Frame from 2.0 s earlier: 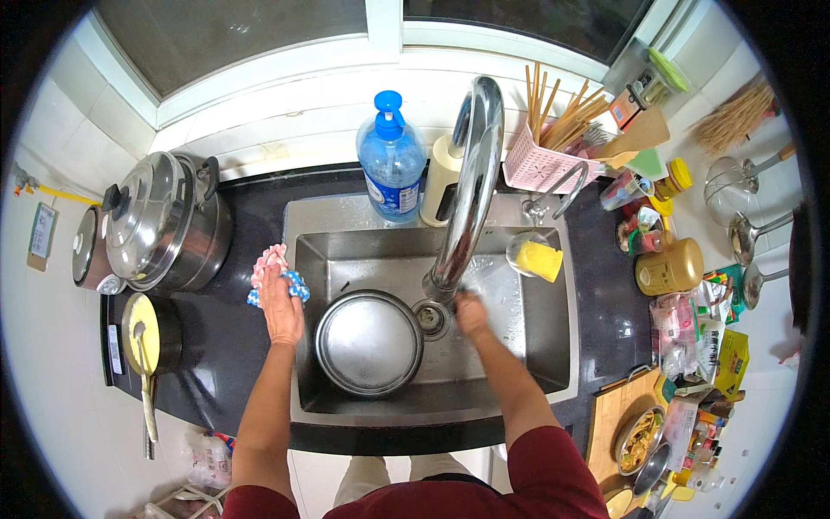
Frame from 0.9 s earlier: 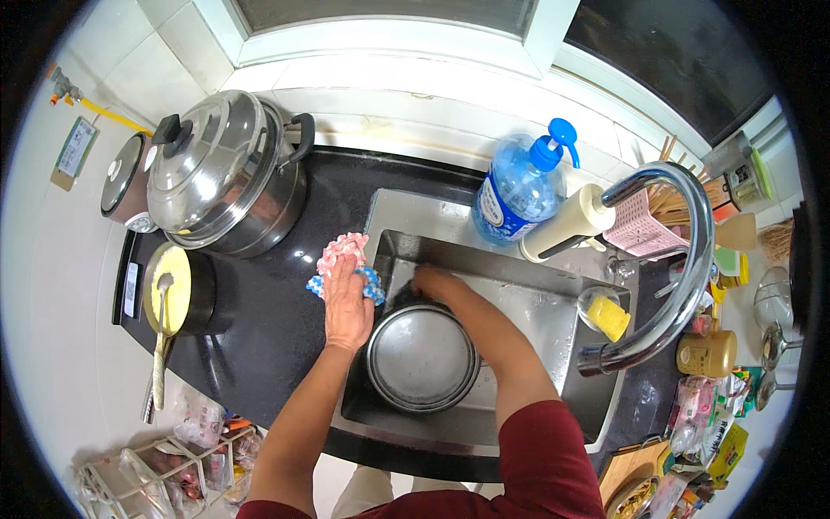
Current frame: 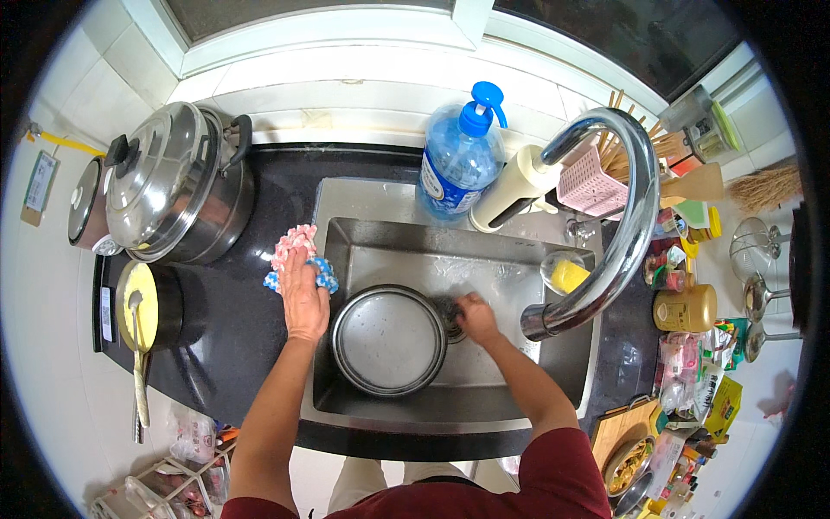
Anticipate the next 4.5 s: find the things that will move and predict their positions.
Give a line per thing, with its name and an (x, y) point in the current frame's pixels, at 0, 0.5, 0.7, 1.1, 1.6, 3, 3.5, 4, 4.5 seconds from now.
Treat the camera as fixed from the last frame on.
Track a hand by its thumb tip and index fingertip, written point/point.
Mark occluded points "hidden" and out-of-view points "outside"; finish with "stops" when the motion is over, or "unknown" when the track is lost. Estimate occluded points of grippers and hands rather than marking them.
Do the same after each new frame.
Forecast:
large dark steel wool scrubber: (455, 309) (446, 290) (434, 261) (454, 272) (478, 285) (514, 287) (498, 357) (444, 346) (516, 314)
right hand: (464, 314)/(460, 299) (462, 301)/(459, 283) (449, 271)/(441, 254) (497, 307)/(495, 288) (486, 305)/(482, 292) (512, 308)/(513, 296) (493, 361)/(497, 358) (451, 361)/(450, 344) (519, 327)/(517, 322)

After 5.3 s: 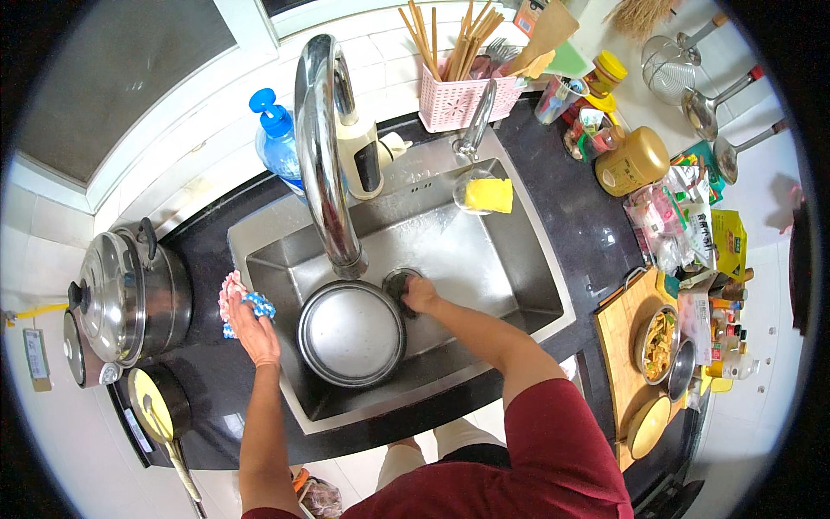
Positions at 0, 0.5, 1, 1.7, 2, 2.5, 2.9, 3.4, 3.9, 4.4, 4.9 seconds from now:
large dark steel wool scrubber: (403, 292) (492, 259) (459, 262) (383, 250) (418, 322) (420, 335) (472, 273) (461, 261) (476, 260) stops
right hand: (407, 299)/(413, 291) (477, 265)/(482, 260) (458, 271)/(460, 258) (398, 260)/(387, 251) (426, 319)/(414, 317) (425, 334)/(414, 335) (467, 280)/(466, 265) (455, 248)/(459, 232) (403, 157)/(403, 130) (399, 246)/(395, 240) (404, 286)/(400, 282)

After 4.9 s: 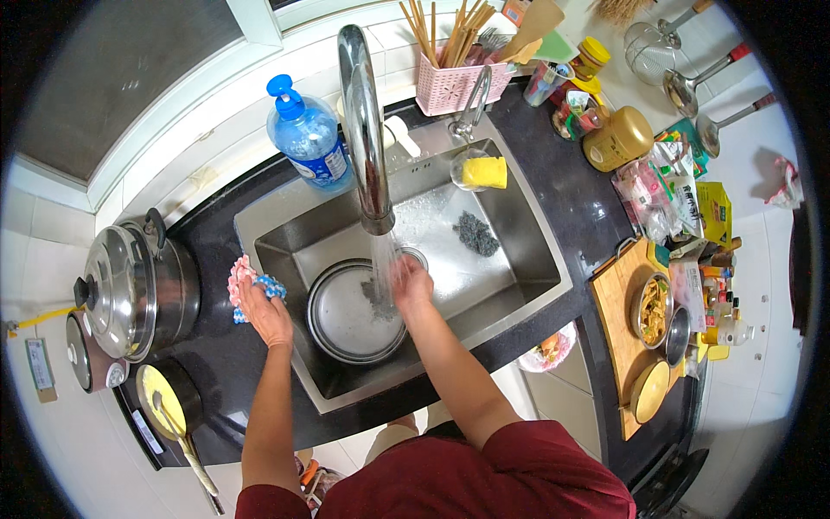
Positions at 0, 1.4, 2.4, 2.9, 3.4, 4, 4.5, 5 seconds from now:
right hand: (408, 263)/(403, 259) (426, 272)/(417, 274) (427, 257)/(417, 264) (430, 162)/(421, 161) (388, 205)/(386, 198) (340, 338)/(340, 340) (345, 290)/(343, 289) (392, 343)/(395, 338)

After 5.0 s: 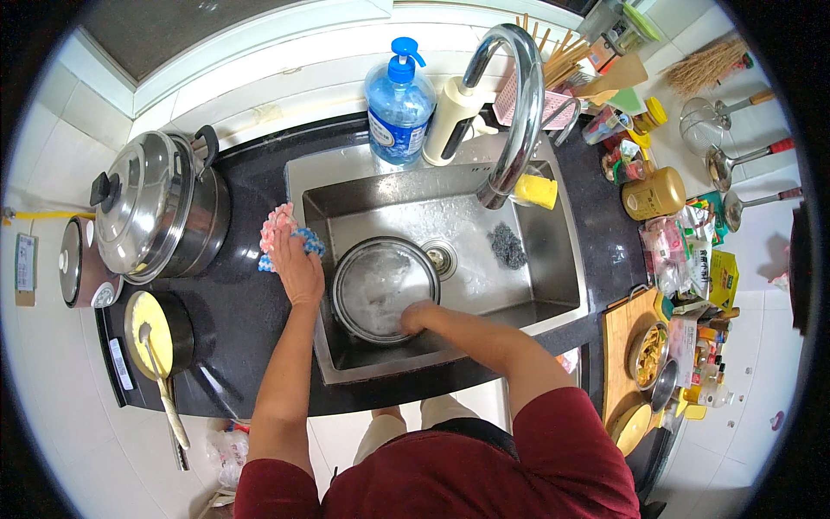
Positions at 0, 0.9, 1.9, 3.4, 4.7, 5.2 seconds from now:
yellow sponge: (537, 191) (537, 191) (576, 173) (572, 180) stops
small steel wool ball: hidden hidden (524, 180) (527, 181) hidden (362, 293)
left hand: (308, 252)/(303, 240) (294, 251)/(285, 231) (411, 287)/(409, 271) (364, 306)/(336, 283) (352, 301)/(342, 291) (353, 302)/(343, 292)
right hand: (404, 331)/(407, 328) (445, 277)/(442, 269) (572, 194)/(566, 194) (529, 198)/(532, 195) (369, 306)/(369, 301) (363, 286)/(363, 284)

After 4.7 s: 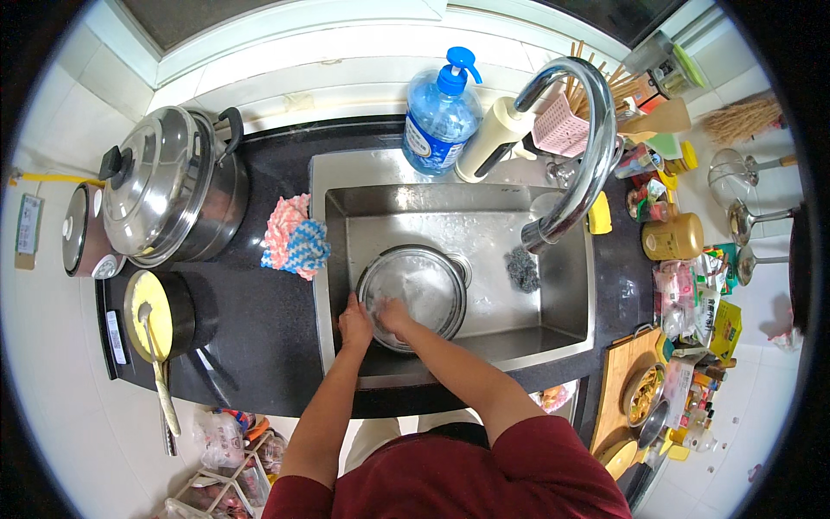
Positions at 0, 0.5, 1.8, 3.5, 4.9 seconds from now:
right hand: (378, 310)/(378, 305) (374, 289)/(374, 287) (418, 330)/(416, 327) (413, 315)/(414, 315) (410, 317)/(410, 315)

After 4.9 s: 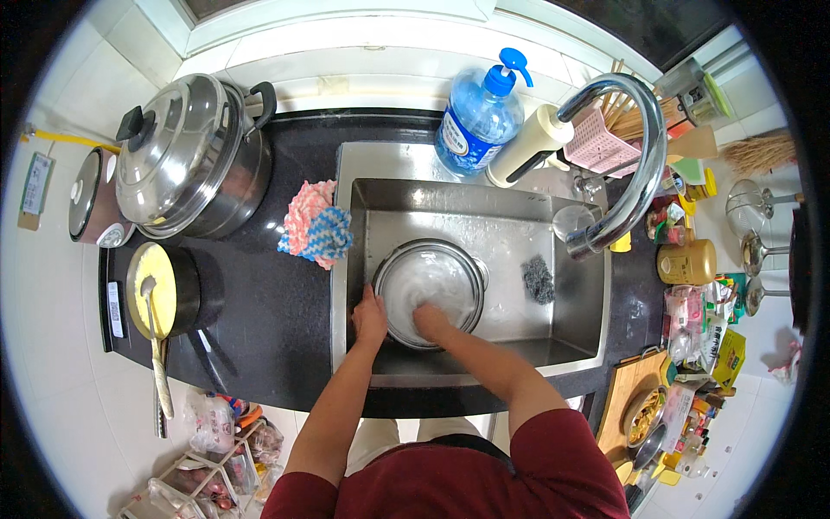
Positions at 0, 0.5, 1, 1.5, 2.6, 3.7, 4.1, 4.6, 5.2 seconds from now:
small steel wool ball: hidden (418, 264) hidden hidden (394, 296) hidden hidden (462, 321) (470, 318)
left hand: (379, 298)/(369, 285) (379, 297)/(370, 284) (378, 296)/(368, 284) (380, 295)/(372, 282) (379, 296)/(370, 282) (383, 295)/(374, 282) (386, 299)/(375, 280) (392, 289)/(385, 277) (406, 289)/(403, 274)
right hand: (421, 318)/(421, 316) (426, 256)/(425, 254) (387, 296)/(387, 289) (450, 330)/(451, 325) (393, 286)/(389, 289) (410, 332)/(409, 328) (448, 338)/(447, 335) (466, 328)/(465, 315) (470, 324)/(474, 309)

